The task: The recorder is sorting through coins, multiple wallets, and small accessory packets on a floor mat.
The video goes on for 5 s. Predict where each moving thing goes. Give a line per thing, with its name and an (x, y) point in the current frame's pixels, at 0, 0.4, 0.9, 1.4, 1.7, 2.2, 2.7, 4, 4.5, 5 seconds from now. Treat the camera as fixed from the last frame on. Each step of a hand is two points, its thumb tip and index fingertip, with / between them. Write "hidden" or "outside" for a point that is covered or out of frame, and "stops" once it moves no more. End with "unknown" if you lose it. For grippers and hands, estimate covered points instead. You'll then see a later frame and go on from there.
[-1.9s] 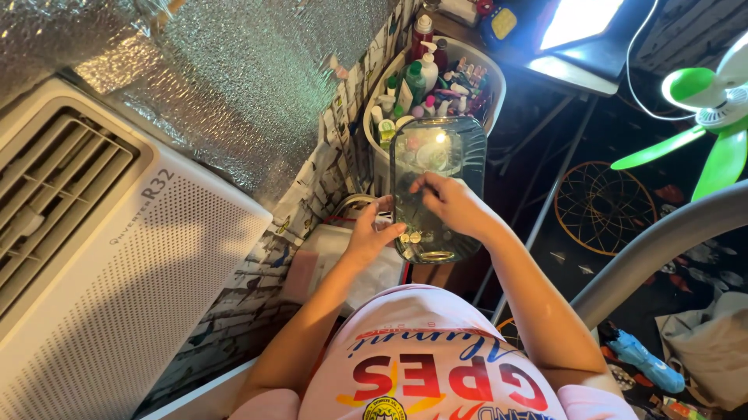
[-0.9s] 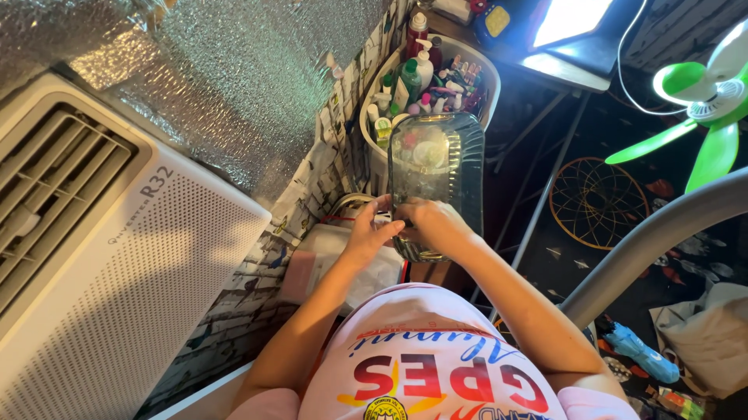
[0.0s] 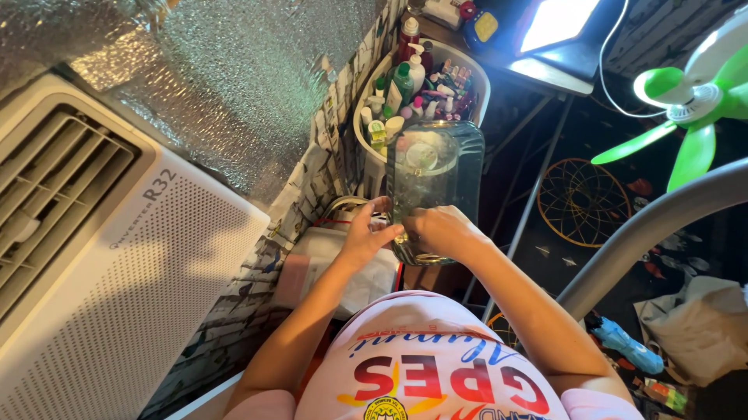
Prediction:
translucent dark green tray: (435, 192) (444, 194) (446, 196) (438, 195) (438, 195) (431, 195) (429, 187) (414, 186) (417, 187) (396, 180)
handful of coins: (402, 237) (409, 238) (410, 240) (410, 241) (409, 241) hidden hidden hidden hidden (380, 226)
left hand: (398, 228)/(390, 201) (402, 228)/(396, 202) (405, 229)/(400, 204) (401, 230)/(394, 206) (404, 228)/(396, 205) (405, 230)/(394, 210) (409, 228)/(393, 203) (402, 233)/(381, 204) (403, 231)/(384, 205) (373, 218)/(361, 197)
right hand: (419, 243)/(417, 236) (426, 211)/(408, 199) (408, 241)/(406, 227) (431, 205)/(437, 200) (449, 193)/(443, 193) (437, 232)/(444, 224) (442, 222)/(441, 215) (437, 226)/(435, 223) (437, 232)/(437, 228) (399, 204)/(393, 201)

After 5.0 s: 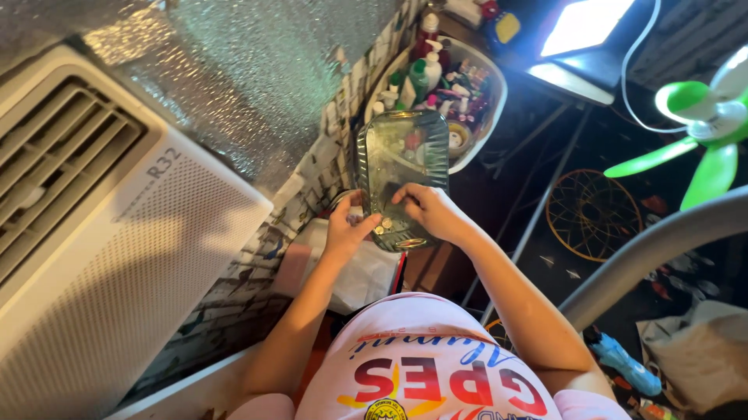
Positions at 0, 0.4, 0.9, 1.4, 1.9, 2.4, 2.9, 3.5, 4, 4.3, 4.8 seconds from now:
translucent dark green tray: (403, 181) (387, 181) (390, 183) (391, 189) (389, 206) (400, 231) (393, 223) (393, 163) (389, 140) (395, 127) (407, 120)
handful of coins: (383, 226) (363, 232) (363, 233) hidden hidden hidden hidden (432, 157) hidden hidden hidden
left hand: (377, 217)/(367, 196) (360, 218)/(350, 196) (358, 220)/(349, 198) (359, 220)/(354, 204) (351, 234)/(349, 217) (362, 252)/(362, 237) (358, 243)/(360, 233) (375, 188)/(369, 180) (377, 162)/(368, 158) (384, 148)/(375, 144) (394, 135)/(384, 136)
right hand: (404, 205)/(399, 202) (373, 235)/(372, 219) (378, 231)/(373, 214) (367, 241)/(364, 237) (371, 252)/(352, 251) (371, 272)/(366, 267) (388, 241)/(383, 235) (428, 142)/(428, 149) (481, 97)/(479, 98) (459, 108)/(461, 105) (461, 121)/(457, 121)

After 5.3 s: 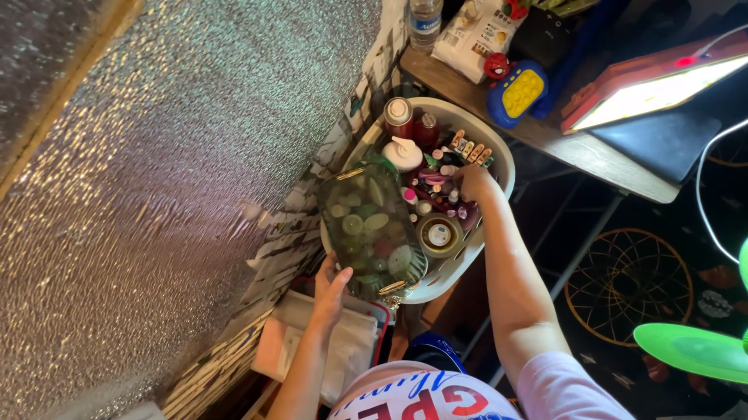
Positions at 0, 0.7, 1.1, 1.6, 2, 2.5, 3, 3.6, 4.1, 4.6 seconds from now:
translucent dark green tray: (370, 234) (368, 235) (373, 241) (378, 313) (337, 360) outside outside outside outside outside
left hand: (349, 269)/(343, 248) (346, 271)/(343, 250) (350, 280)/(344, 256) (356, 335)/(355, 310) (310, 394)/(316, 364) outside outside outside outside outside
right hand: (469, 197)/(455, 184) (466, 189)/(457, 178) (440, 189)/(452, 183) (364, 335)/(362, 330) (324, 404)/(331, 398) outside outside outside outside outside

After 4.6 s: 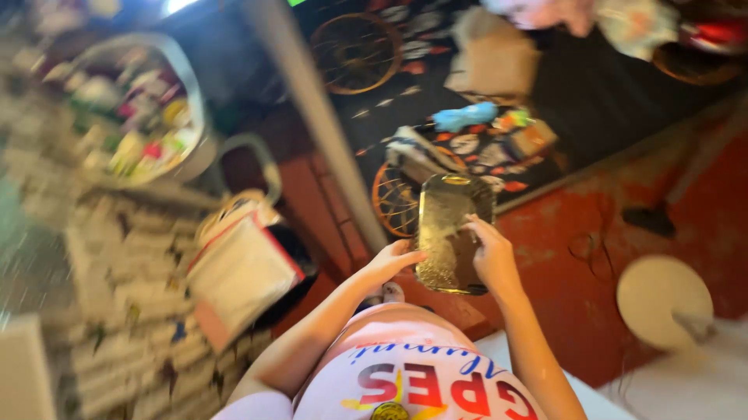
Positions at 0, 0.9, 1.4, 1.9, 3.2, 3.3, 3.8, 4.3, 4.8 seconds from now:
translucent dark green tray: (455, 234) (327, 265) (314, 280) (301, 282) (399, 251) (417, 252) (539, 218) (643, 210) (687, 135)
left hand: (423, 252)/(420, 247) (331, 295)/(335, 282) (314, 300)/(328, 290) (300, 304)/(315, 291) (375, 274)/(384, 258) (393, 273)/(400, 259) (493, 231)/(489, 227) (574, 212)/(565, 212) (590, 149)/(578, 152)
right hand: (486, 245)/(466, 225) (364, 252)/(331, 252) (349, 262)/(319, 264) (338, 260)/(307, 262) (433, 261)/(411, 241) (447, 261)/(429, 240) (560, 227)/(542, 210) (663, 225)/(648, 204) (693, 158)/(677, 141)

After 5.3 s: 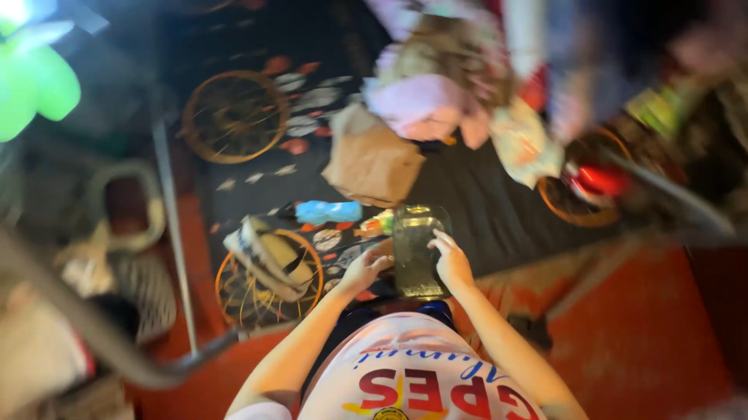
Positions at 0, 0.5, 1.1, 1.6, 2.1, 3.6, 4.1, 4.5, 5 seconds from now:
translucent dark green tray: (421, 252) (414, 223) (424, 205) (418, 212) (419, 220) hidden hidden hidden hidden
left hand: (385, 258)/(379, 253) (379, 274)/(373, 271) (417, 269)/(406, 270) (415, 280)/(403, 281) (383, 307)/(377, 306) outside outside outside outside
right hand: (446, 255)/(432, 246) (434, 211)/(417, 213) (439, 195)/(427, 197) (416, 218)/(410, 216) (394, 265)/(392, 260) outside outside outside outside

